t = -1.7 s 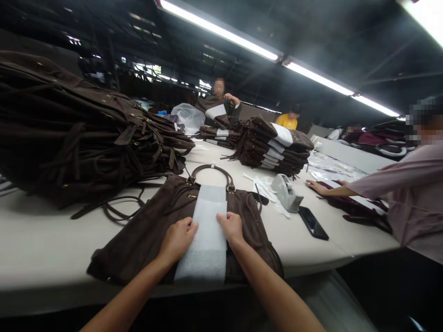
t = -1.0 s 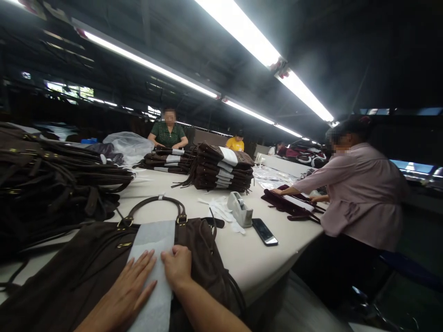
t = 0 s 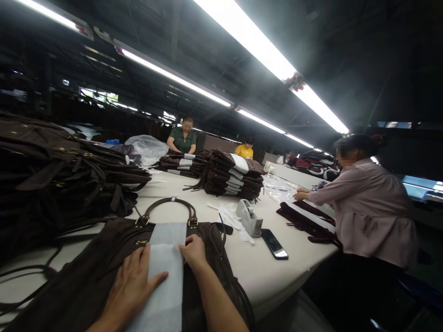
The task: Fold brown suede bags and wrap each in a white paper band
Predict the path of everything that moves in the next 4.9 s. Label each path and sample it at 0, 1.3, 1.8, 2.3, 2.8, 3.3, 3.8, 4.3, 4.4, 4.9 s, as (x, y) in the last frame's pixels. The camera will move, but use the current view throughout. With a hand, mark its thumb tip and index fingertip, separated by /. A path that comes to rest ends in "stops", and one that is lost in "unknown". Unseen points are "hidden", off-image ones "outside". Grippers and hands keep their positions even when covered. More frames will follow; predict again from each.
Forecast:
white paper band: (163, 273) (157, 294) (159, 294) (161, 287) stops
left hand: (161, 269)/(146, 246) (155, 248)/(150, 253) (159, 249)/(155, 253) (160, 249)/(161, 247) (169, 292)/(174, 271) (171, 290)/(174, 270) (171, 288)/(175, 268) (170, 308)/(176, 271) stops
right hand: (178, 248)/(182, 243) (180, 259)/(179, 264) (188, 251)/(183, 259) (160, 281)/(171, 277) (174, 307)/(174, 295) (202, 331)/(194, 303) (216, 326)/(198, 318) outside/(220, 324) outside/(230, 316) (224, 270)/(231, 282)

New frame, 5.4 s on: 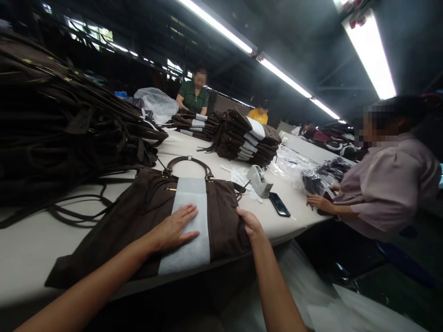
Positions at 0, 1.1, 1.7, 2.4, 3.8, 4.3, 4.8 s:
piece of clear tape: hidden hidden hidden hidden hidden (270, 191) (220, 190)
left hand: (199, 234)/(200, 212) (202, 227)/(194, 203) (196, 231)/(188, 199) (198, 221)/(194, 200) (193, 219)/(194, 202) (195, 218)/(195, 202) (197, 220)/(195, 203)
right hand: (235, 206)/(235, 214) (205, 201)/(202, 193) (188, 198)/(192, 197) (192, 194)/(192, 195) unknown

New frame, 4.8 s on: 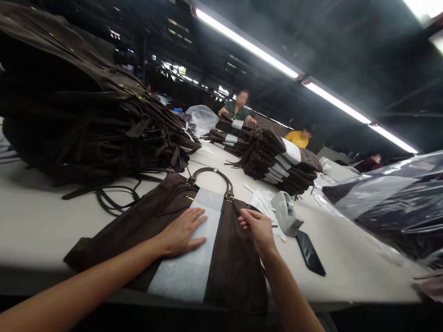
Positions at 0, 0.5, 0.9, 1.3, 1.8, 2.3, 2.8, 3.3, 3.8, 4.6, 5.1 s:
piece of clear tape: (237, 212) (212, 210) (210, 211) (212, 213) (214, 207) stops
piece of clear tape: hidden hidden hidden hidden hidden hidden hidden (302, 226) (268, 212) (211, 210) (210, 211)
right hand: (243, 209)/(242, 211) (216, 205)/(216, 207) (214, 208)/(216, 209) (214, 208)/(214, 212) (212, 230)/(221, 230) (306, 212)/(305, 217) (300, 209)/(300, 212) (303, 223)/(303, 228) (269, 212)/(268, 214) (207, 204)/(211, 205) (210, 205)/(210, 208)

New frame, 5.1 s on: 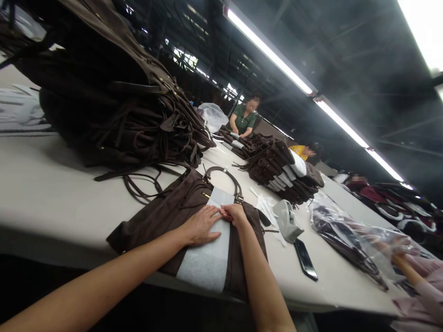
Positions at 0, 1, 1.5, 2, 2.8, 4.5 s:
piece of clear tape: hidden hidden hidden hidden (300, 238) (215, 205)
left hand: (219, 235)/(225, 216) (219, 232)/(221, 222) (210, 229)/(218, 220) (209, 226)/(218, 219) (216, 229)/(219, 220) (216, 231)/(221, 224)
right hand: (222, 204)/(221, 207) (287, 213)/(287, 214) (299, 220)/(297, 224) (303, 216)/(302, 218) (300, 235)/(300, 241) (217, 199)/(217, 203)

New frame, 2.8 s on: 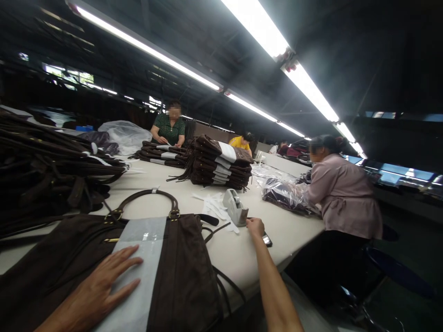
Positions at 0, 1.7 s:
piece of clear tape: (246, 219) (133, 246)
left hand: (134, 280)/(142, 262) (128, 286)/(136, 271)
right hand: (246, 217)/(247, 222) (134, 236)/(136, 242)

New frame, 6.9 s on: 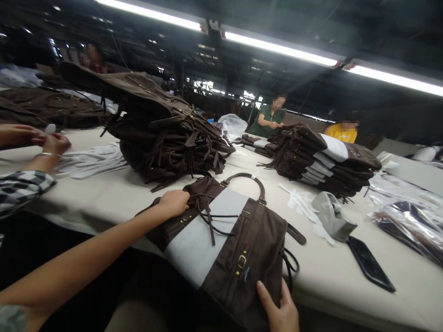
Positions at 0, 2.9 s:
brown suede handbag: (221, 242) (247, 173)
white paper band: (209, 235) (251, 173)
left hand: (192, 206)/(188, 202) (228, 161)/(225, 165)
right hand: (265, 277)/(273, 267) (284, 178)/(287, 176)

